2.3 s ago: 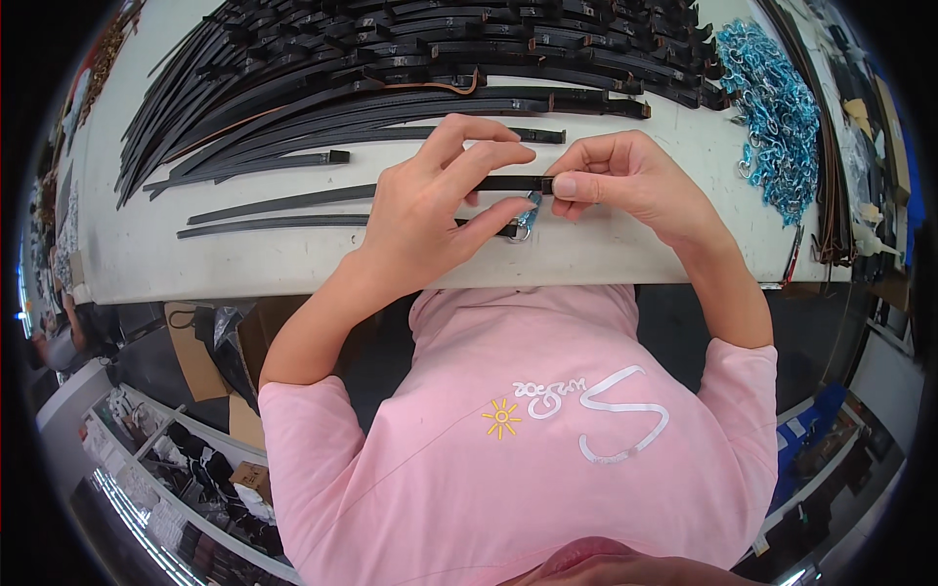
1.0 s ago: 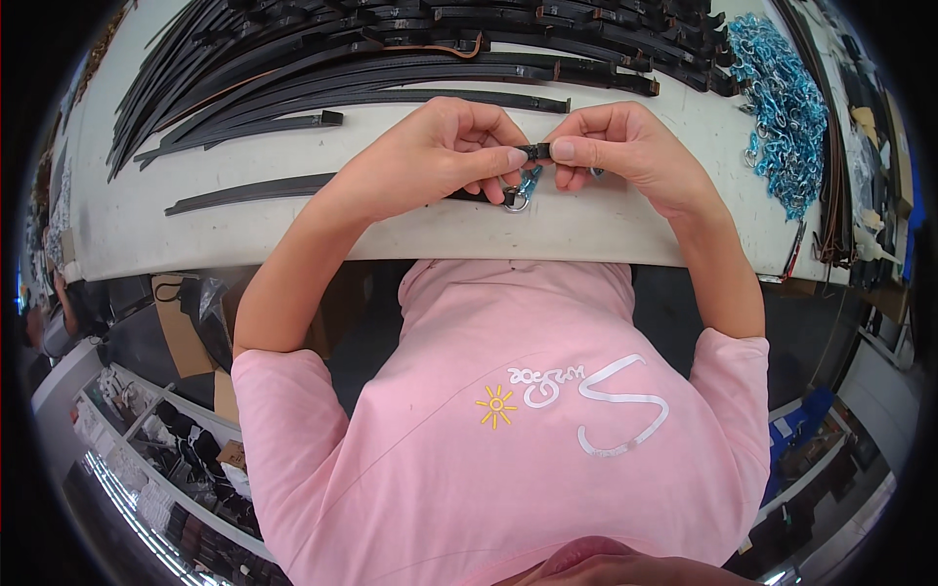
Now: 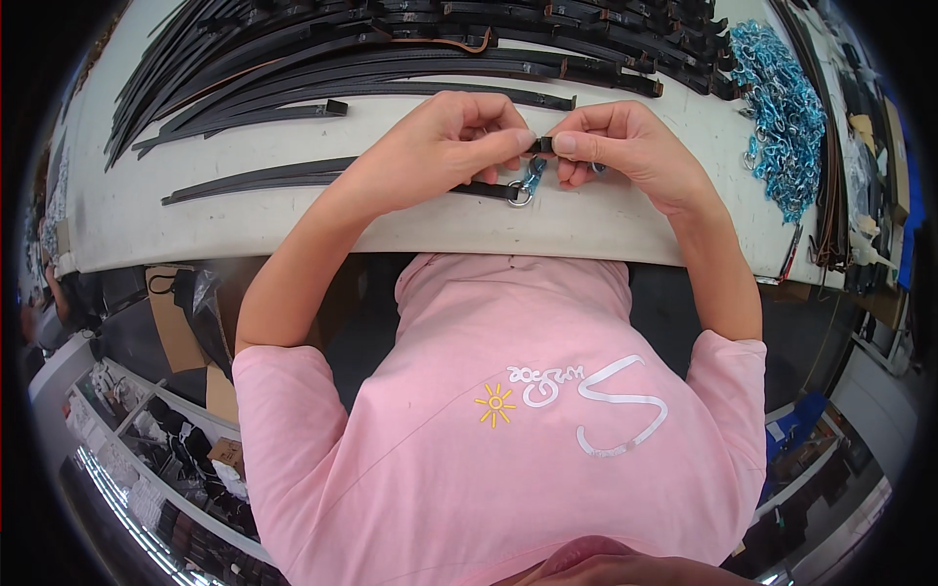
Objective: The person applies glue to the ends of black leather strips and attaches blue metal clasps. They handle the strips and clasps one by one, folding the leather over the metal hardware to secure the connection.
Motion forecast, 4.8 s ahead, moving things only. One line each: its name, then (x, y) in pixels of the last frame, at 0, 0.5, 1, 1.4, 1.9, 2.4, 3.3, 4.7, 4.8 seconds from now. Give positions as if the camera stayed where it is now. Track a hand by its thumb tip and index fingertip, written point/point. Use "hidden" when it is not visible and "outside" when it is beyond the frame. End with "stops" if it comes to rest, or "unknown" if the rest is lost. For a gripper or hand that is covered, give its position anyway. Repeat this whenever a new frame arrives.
black leather strip: (346, 164) (370, 151) (352, 165) (362, 154) (359, 158) (359, 135) stops
blue metal clasp with ring: (596, 167) (600, 161) (580, 178) (584, 169) (557, 182) hidden hidden (560, 134) (560, 134)
left hand: (532, 142)/(514, 150) (484, 208)/(484, 202) (490, 173)/(519, 159) (511, 236)/(490, 225) (515, 198)/(513, 184) (488, 280)/(466, 249) (505, 155)/(515, 131) stops
right hand: (555, 141)/(548, 152) (563, 127)/(558, 146) (561, 134)/(536, 165) (558, 130)/(543, 159) (535, 198)/(537, 192) (553, 162)/(557, 170) (544, 144)/(539, 158) (556, 139)/(533, 139) (555, 139)/(531, 136)

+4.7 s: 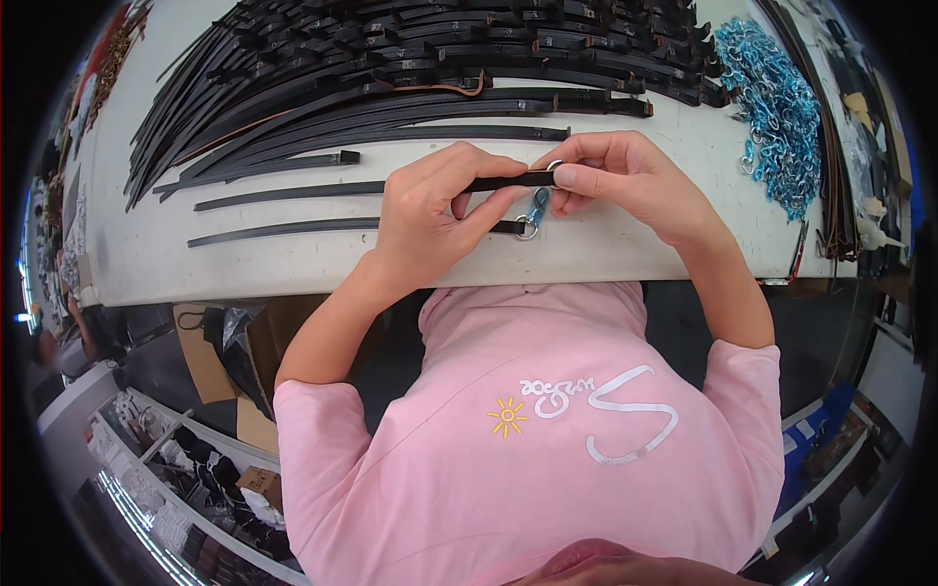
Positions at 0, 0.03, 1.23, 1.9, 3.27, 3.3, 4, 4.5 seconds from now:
black leather strip: (372, 188) (373, 188) (364, 204) (367, 207) (360, 212) (361, 213) (366, 211) (374, 204)
blue metal clasp with ring: (558, 167) (559, 167) (577, 164) (577, 160) (573, 169) (573, 170) (575, 169) hidden
left hand: (516, 194)/(517, 170) (515, 193)/(516, 169) (499, 174)/(504, 184) (513, 181)/(512, 188) (504, 180)/(512, 187) (505, 180)/(513, 187) (509, 193)/(508, 194) (522, 203)/(519, 180)
right hand: (555, 173)/(534, 173) (554, 173)/(532, 171) (540, 176)/(542, 179) (548, 173)/(539, 175) (535, 182)/(537, 188) (535, 181)/(537, 187) (537, 182)/(534, 186) (544, 183)/(541, 191)

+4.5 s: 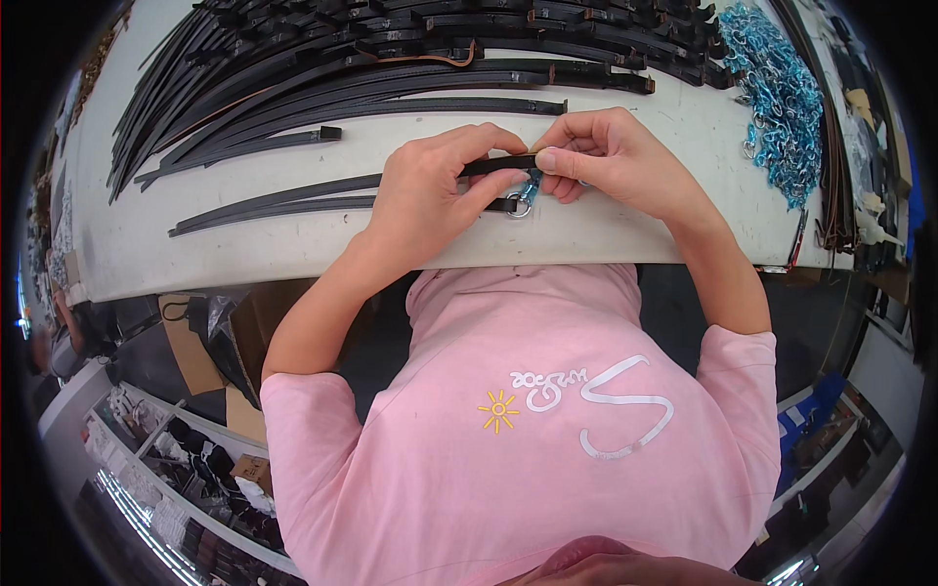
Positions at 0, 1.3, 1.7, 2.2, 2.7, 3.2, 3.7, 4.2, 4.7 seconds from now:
black leather strip: (358, 182) (356, 183) (324, 190) (330, 188) (338, 192) (351, 187) (357, 187) (362, 166) (362, 167)
left hand: (515, 179)/(512, 155) (520, 164)/(508, 171) (512, 145)/(512, 173) (519, 148)/(511, 175) (517, 163)/(513, 169) (517, 164)/(512, 167) (525, 163)/(518, 163) (510, 171)/(522, 149) (506, 173)/(513, 147)

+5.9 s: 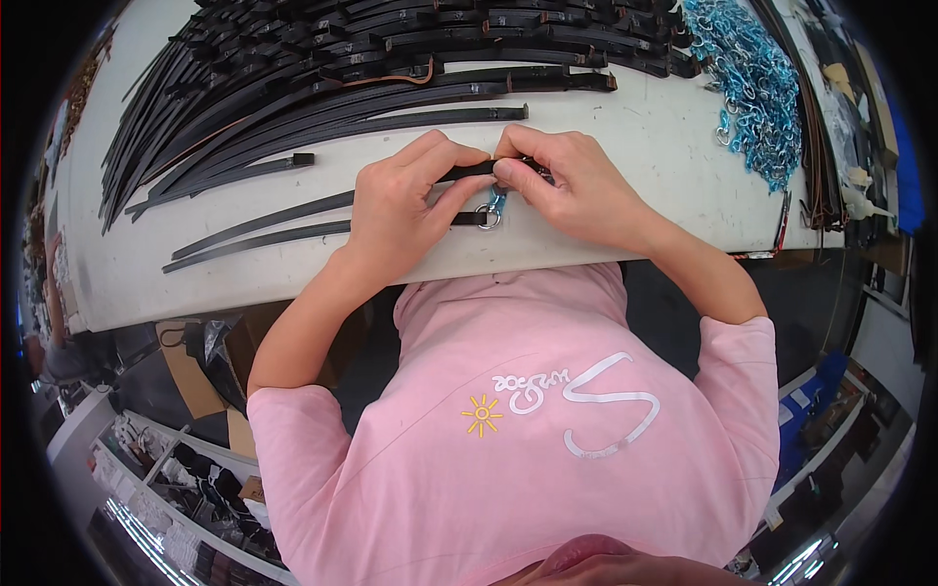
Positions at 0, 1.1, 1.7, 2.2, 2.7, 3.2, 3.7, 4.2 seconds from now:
black leather strip: (340, 201) (288, 224) (282, 226) (283, 227) (298, 220) (325, 218) (313, 217) (305, 215)
left hand: (483, 180)/(480, 160) (497, 161)/(500, 168) (495, 155)/(499, 172) (498, 157)/(498, 171) (493, 161)/(495, 171) (491, 164)/(491, 170) (472, 153)/(475, 144) (439, 173)/(445, 152)
right hand: (503, 166)/(510, 170) (518, 152)/(529, 171) (515, 153)/(527, 172) (513, 152)/(526, 173) (510, 154)/(525, 175) (510, 163)/(526, 184) (502, 154)/(518, 175) (502, 143)/(515, 172)

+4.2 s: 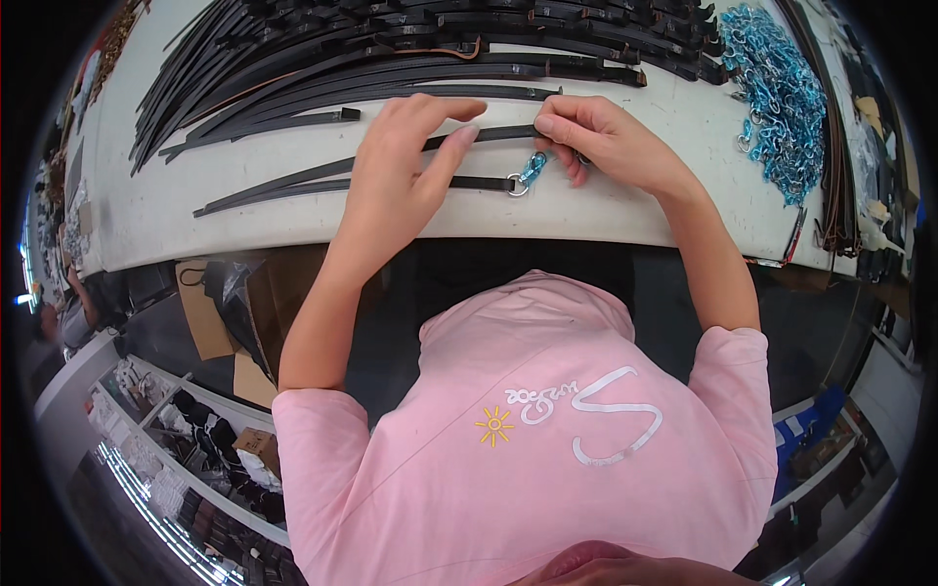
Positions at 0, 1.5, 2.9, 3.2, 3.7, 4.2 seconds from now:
black leather strip: (346, 166) (431, 144) (430, 150) stops
left hand: (475, 139)/(483, 123) (519, 130)/(519, 142) (522, 140)/(517, 145) stops

